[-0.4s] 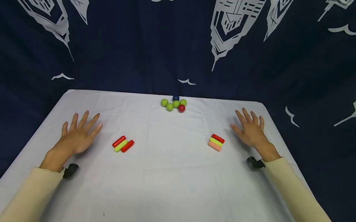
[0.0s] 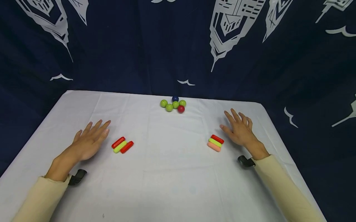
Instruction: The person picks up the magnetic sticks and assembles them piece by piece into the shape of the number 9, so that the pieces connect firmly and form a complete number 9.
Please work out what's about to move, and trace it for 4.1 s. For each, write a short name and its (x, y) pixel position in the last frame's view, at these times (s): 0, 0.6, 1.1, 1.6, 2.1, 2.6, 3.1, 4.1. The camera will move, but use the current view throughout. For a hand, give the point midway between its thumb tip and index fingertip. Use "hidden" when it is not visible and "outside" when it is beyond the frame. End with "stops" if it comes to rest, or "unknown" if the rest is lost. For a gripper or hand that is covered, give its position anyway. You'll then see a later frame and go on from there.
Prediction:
red magnetic ball: (181, 109) (181, 109) (181, 109) (181, 109) (180, 112) (181, 118) (184, 129) (187, 133)
red magnetic stick: (118, 142) (118, 142) (118, 142) (118, 142) (118, 142) (118, 141) (118, 141) (134, 129)
left hand: (114, 126) (122, 129) (120, 137) (121, 140) (121, 140) (122, 140) (124, 141) (138, 131)
right hand: (227, 119) (207, 115) (190, 112) (186, 109) (183, 111) (181, 119) (184, 130) (187, 135)

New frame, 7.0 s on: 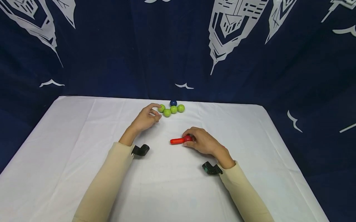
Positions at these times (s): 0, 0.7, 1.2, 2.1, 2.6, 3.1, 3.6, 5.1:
green magnetic ball: (161, 109) (162, 108) (161, 110) (157, 115) (161, 130) (165, 141) stops
left hand: (165, 112) (164, 108) (165, 110) (161, 114) (169, 132) (173, 142) stops

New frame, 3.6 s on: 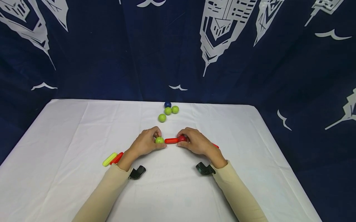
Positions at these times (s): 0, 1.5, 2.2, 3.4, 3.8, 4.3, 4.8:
yellow-green magnetic stick: (110, 159) (110, 159) (110, 159) (110, 158) (111, 156) (111, 151) (117, 145)
left hand: (167, 142) (167, 143) (159, 139) (119, 156) (120, 154) (120, 149) (125, 142)

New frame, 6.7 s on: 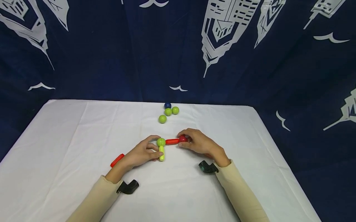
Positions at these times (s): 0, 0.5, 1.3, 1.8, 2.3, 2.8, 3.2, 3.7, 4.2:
green magnetic ball: (162, 119) (162, 119) (168, 124) (175, 129) (172, 150) (166, 162) (164, 163) (161, 164) (161, 164)
right hand: (182, 140) (168, 120) (170, 124) (176, 128) (174, 152) (169, 163) (168, 165) (171, 161) (204, 143)

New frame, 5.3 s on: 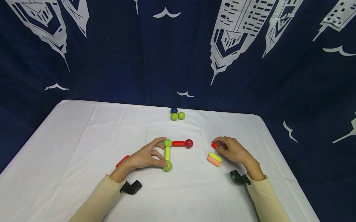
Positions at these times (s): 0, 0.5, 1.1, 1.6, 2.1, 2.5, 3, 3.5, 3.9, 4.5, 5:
red magnetic stick: (217, 147) (215, 145) (204, 147) (193, 155) (184, 163) (182, 165) (181, 166) stops
left hand: (171, 151) (173, 158) (173, 158) (173, 157) (173, 158) (172, 158) (173, 158) (173, 158) (175, 168) stops
right hand: (219, 146) (216, 145) (206, 147) (194, 154) (186, 162) (183, 165) (183, 164) (182, 165) (183, 166) (192, 137) (187, 116)

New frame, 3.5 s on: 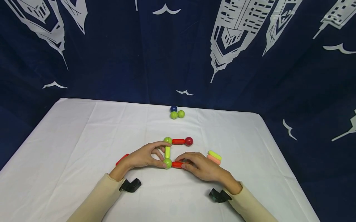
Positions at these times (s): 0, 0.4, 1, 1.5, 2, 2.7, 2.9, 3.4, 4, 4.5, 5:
green magnetic ball: (181, 114) (181, 114) (181, 114) (181, 114) (183, 120) (193, 121) (195, 128) (195, 159) (192, 163) stops
left hand: (172, 156) (175, 167) stops
right hand: (182, 164) (183, 165) (192, 136) (187, 115) (184, 122) (193, 122) (194, 130) (195, 165) (192, 167) (191, 164) (204, 155)

